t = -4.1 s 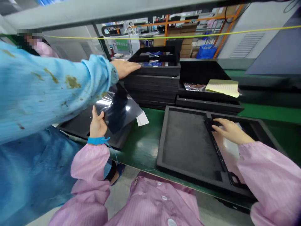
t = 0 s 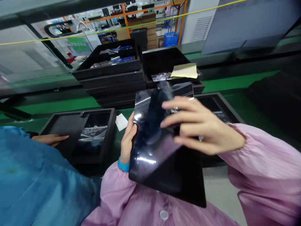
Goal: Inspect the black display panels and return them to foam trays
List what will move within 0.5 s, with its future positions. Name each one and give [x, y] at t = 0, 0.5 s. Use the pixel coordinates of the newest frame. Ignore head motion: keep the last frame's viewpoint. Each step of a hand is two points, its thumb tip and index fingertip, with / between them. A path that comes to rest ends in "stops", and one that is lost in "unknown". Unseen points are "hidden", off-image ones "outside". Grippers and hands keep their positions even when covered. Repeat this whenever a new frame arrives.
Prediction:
black display panel with clear film: [167, 144] [172, 137]
left hand: [134, 123]/[134, 112] [134, 114]/[137, 106]
right hand: [179, 139]/[188, 142] [183, 91]/[192, 106]

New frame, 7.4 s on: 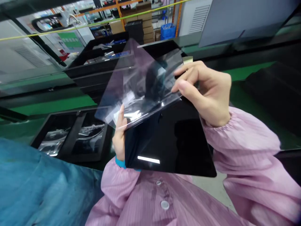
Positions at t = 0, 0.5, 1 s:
black display panel with clear film: [167, 122] [168, 118] [175, 118]
left hand: [126, 119]/[125, 102] [130, 116]/[130, 101] [132, 114]/[131, 99]
right hand: [180, 81]/[187, 96] [181, 77]/[186, 89] [180, 83]/[188, 89]

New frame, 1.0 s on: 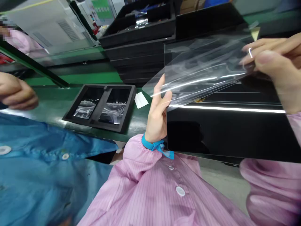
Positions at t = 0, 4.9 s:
black display panel with clear film: [226, 104] [86, 104]
left hand: [168, 91]/[170, 74] [179, 143]/[185, 127]

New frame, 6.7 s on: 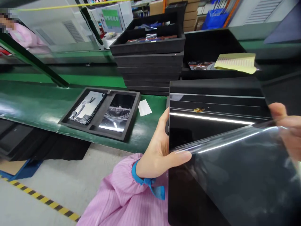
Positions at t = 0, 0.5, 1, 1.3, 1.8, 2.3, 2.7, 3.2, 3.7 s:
black display panel with clear film: [226, 154] [207, 150] [208, 130] [208, 132] [238, 137] [213, 127] [205, 139] [200, 144] [212, 141]
left hand: [194, 153]/[175, 103] [174, 124]/[172, 101] [161, 106]/[161, 94] [161, 103]/[163, 92] [174, 111]/[177, 85] [171, 105]/[174, 88] [175, 141]/[164, 109] [168, 144]/[157, 113] [172, 153]/[163, 116]

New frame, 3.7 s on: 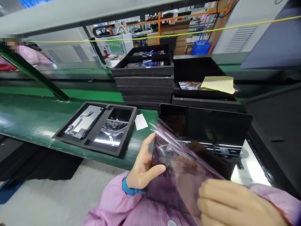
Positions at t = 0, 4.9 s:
black display panel with clear film: [198, 157] [103, 90]
yellow paper sheet: [218, 84] [155, 139]
left hand: [164, 169]/[155, 132] [160, 125]/[160, 120]
right hand: [212, 212]/[194, 205] [237, 28]/[216, 39]

